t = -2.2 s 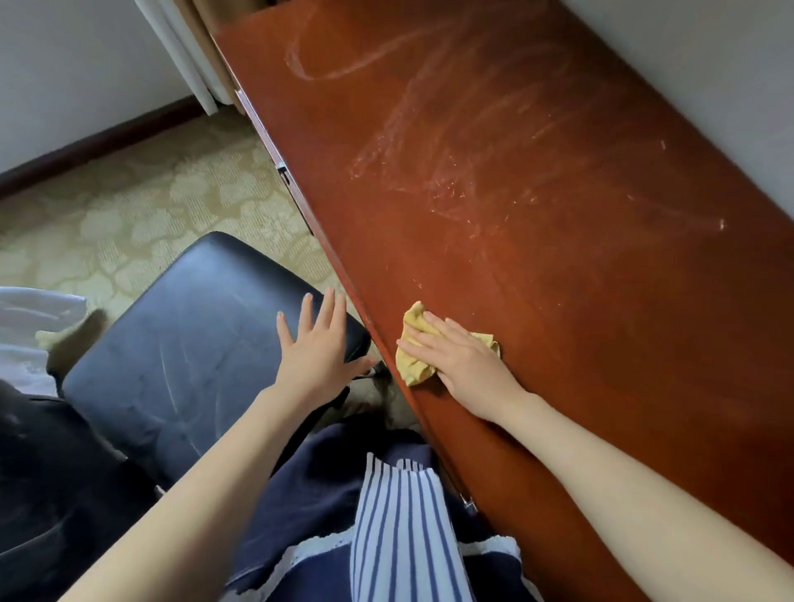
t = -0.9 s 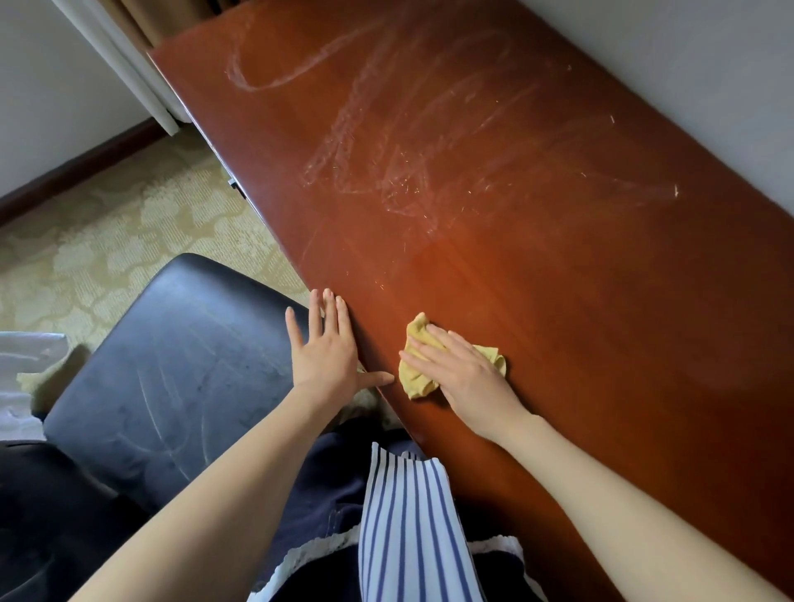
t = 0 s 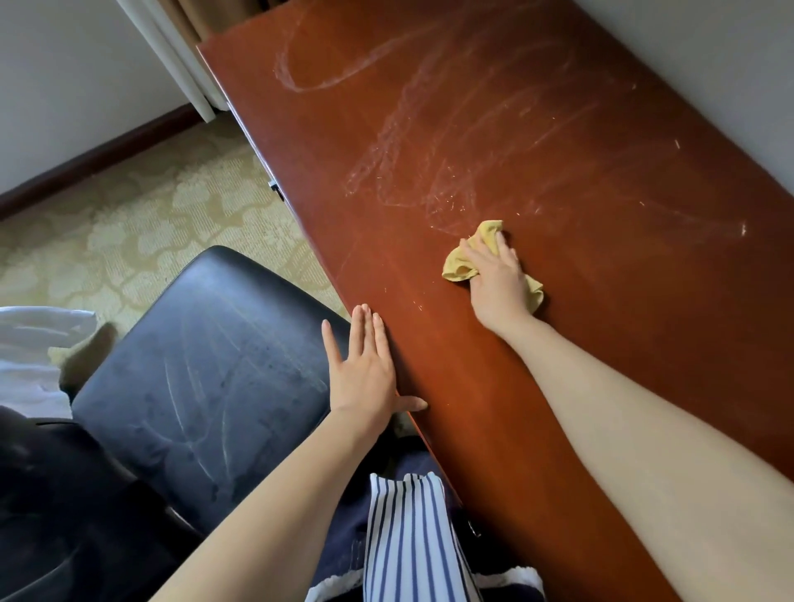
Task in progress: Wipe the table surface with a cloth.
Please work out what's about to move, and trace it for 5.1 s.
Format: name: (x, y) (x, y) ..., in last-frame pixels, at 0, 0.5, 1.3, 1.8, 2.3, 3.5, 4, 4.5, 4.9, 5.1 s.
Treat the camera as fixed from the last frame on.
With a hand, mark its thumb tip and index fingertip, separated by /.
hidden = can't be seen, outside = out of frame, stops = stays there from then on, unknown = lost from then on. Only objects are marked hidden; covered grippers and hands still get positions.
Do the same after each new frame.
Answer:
yellow cloth: (481, 254) (442, 369) (577, 316) (471, 435) outside (532, 427) (709, 328) (732, 207) (614, 264) (607, 321)
left hand: (428, 396)/(371, 307) (425, 396)/(371, 309) (409, 396)/(381, 322) (420, 413)/(422, 342) (455, 457)/(493, 385) (553, 310)/(552, 265) (573, 290)/(570, 247) (566, 287)/(561, 239) (569, 286)/(562, 240) (573, 287)/(569, 238)
right hand: (483, 268)/(467, 231) (452, 385)/(419, 349) (567, 324)/(566, 292) (468, 454)/(453, 411) outside (534, 443)/(506, 414) (715, 355)/(700, 308) (716, 211)/(737, 185) (605, 280)/(610, 243) (610, 334)/(594, 301)

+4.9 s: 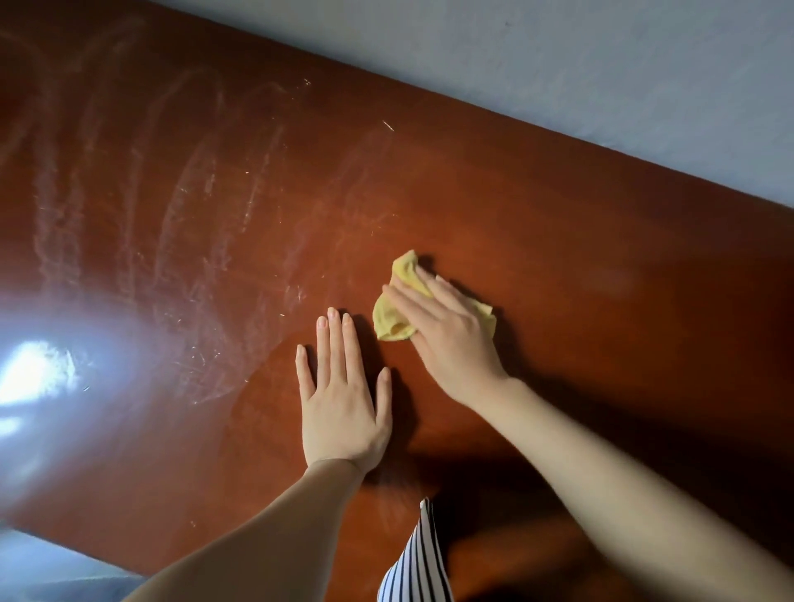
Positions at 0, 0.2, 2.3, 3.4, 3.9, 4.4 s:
yellow cloth: (408, 302) (438, 370) (350, 368) (347, 294) (469, 296) (441, 124)
left hand: (381, 363)/(343, 315) (385, 364)/(346, 312) (300, 372)/(276, 326) (312, 373)/(297, 325) stops
right hand: (412, 322)/(390, 284) (449, 382)/(415, 357) (355, 368)/(329, 379) (366, 309)/(322, 284) (495, 307)/(452, 287) (433, 135)/(433, 98)

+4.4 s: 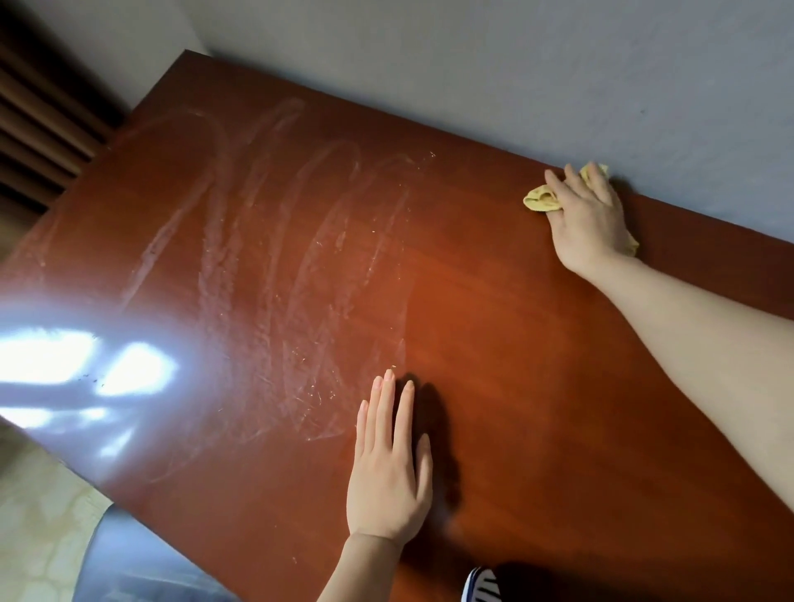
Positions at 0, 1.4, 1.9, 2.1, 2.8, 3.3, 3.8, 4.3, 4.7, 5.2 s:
yellow cloth: (560, 195) (644, 232) (503, 386) (488, 449) outside outside outside (353, 548) (368, 444) (320, 479)
left hand: (421, 431)/(408, 378) (432, 439)/(440, 393) (438, 435)/(444, 388) (418, 455)/(422, 399) outside outside outside (281, 597)/(281, 553) (290, 583)/(168, 498) (292, 588)/(173, 495)
right hand: (551, 206)/(552, 171) (626, 242)/(631, 211) (497, 407)/(465, 365) (488, 463)/(452, 423) outside outside outside (359, 588)/(344, 546) (350, 471)/(349, 433) (351, 493)/(320, 487)

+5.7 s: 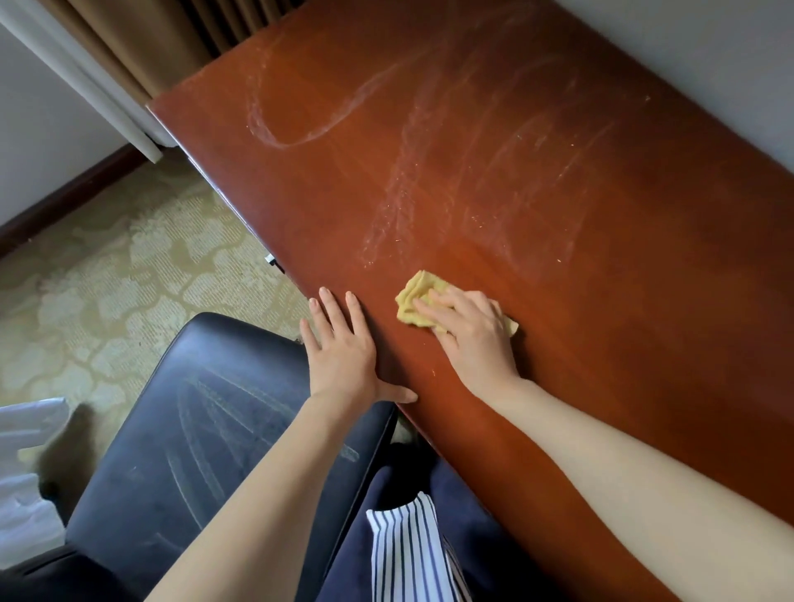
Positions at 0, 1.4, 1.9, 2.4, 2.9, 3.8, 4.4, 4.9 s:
yellow cloth: (429, 304) (411, 388) (551, 555) (599, 365) (582, 219) (623, 284) (535, 180) (505, 289)
left hand: (419, 396)/(343, 289) (360, 403)/(325, 348) (444, 419)/(408, 333) (510, 395)/(466, 292) (519, 401)/(470, 294) (519, 418)/(478, 288) stops
right hand: (440, 328)/(418, 299) (430, 417)/(403, 394) (550, 562)/(525, 545) (621, 390)/(602, 365) (586, 236)/(580, 210) (639, 315)/(625, 285) (538, 194)/(530, 178) (516, 314)/(501, 285)

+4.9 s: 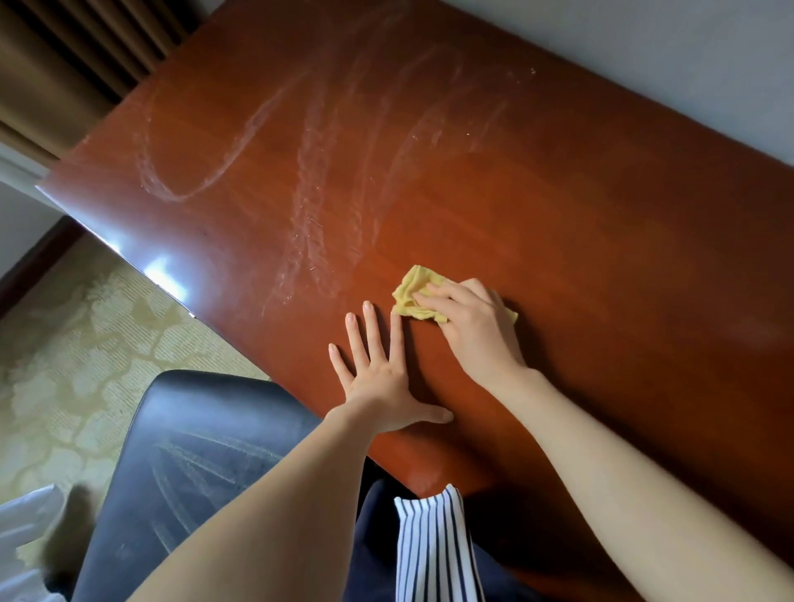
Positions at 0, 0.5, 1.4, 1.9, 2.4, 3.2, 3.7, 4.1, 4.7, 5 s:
yellow cloth: (424, 294) (558, 206) (459, 329) (589, 290) (639, 122) (562, 276) (587, 115) (523, 59) (512, 193) (565, 152)
left hand: (457, 420)/(394, 303) (459, 421)/(395, 302) (453, 407)/(394, 304) (486, 300)/(456, 219) (519, 273)/(453, 194) (524, 272)/(457, 187) (522, 275)/(456, 190) stops
right hand: (441, 317)/(419, 291) (570, 224)/(560, 207) (475, 353)/(452, 328) (606, 319)/(589, 290) (650, 137)/(645, 112) (573, 302)/(558, 271) (600, 136)/(586, 113) (533, 64)/(520, 47) (532, 217)/(515, 191) (584, 177)/(568, 153)

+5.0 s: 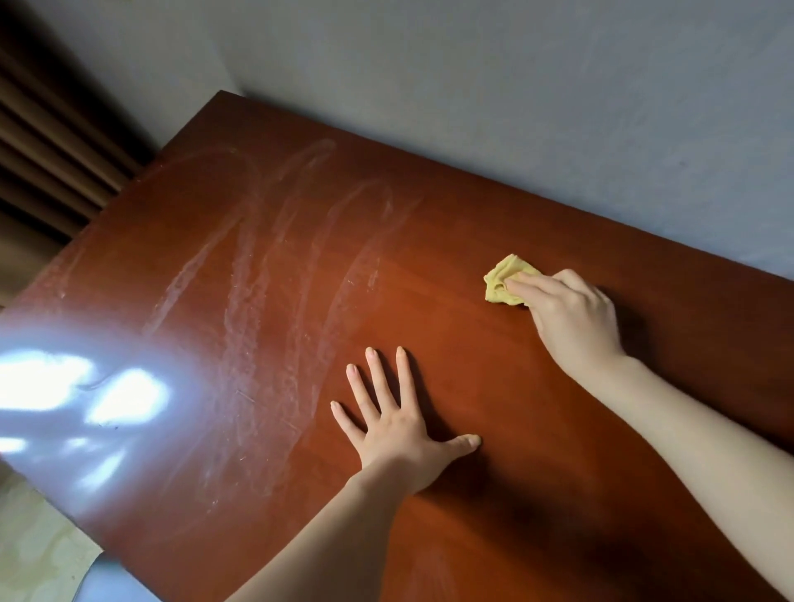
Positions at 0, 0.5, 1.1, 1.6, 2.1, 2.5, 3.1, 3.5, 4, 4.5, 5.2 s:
yellow cloth: (511, 282) (417, 191) (422, 326) (570, 252) (421, 189) (344, 299) (544, 269) (590, 223) (547, 416) (514, 428) (372, 357)
left hand: (483, 434)/(395, 344) (482, 436)/(398, 345) (483, 435)/(399, 345) (487, 437)/(398, 345) (480, 439)/(397, 347) (478, 439)/(398, 348) (483, 438)/(397, 346) (484, 435)/(397, 345) (487, 440)/(399, 345) (445, 417)/(398, 354) outside/(254, 554)
right hand: (536, 306)/(514, 283) (436, 191)/(420, 189) (437, 348)/(417, 326) (590, 270)/(570, 250) (430, 195)/(412, 182) (364, 299)/(331, 292) (568, 292)/(546, 267) (606, 241)/(589, 215) (567, 449)/(540, 412) (545, 457)/(511, 427) (392, 374)/(363, 344)

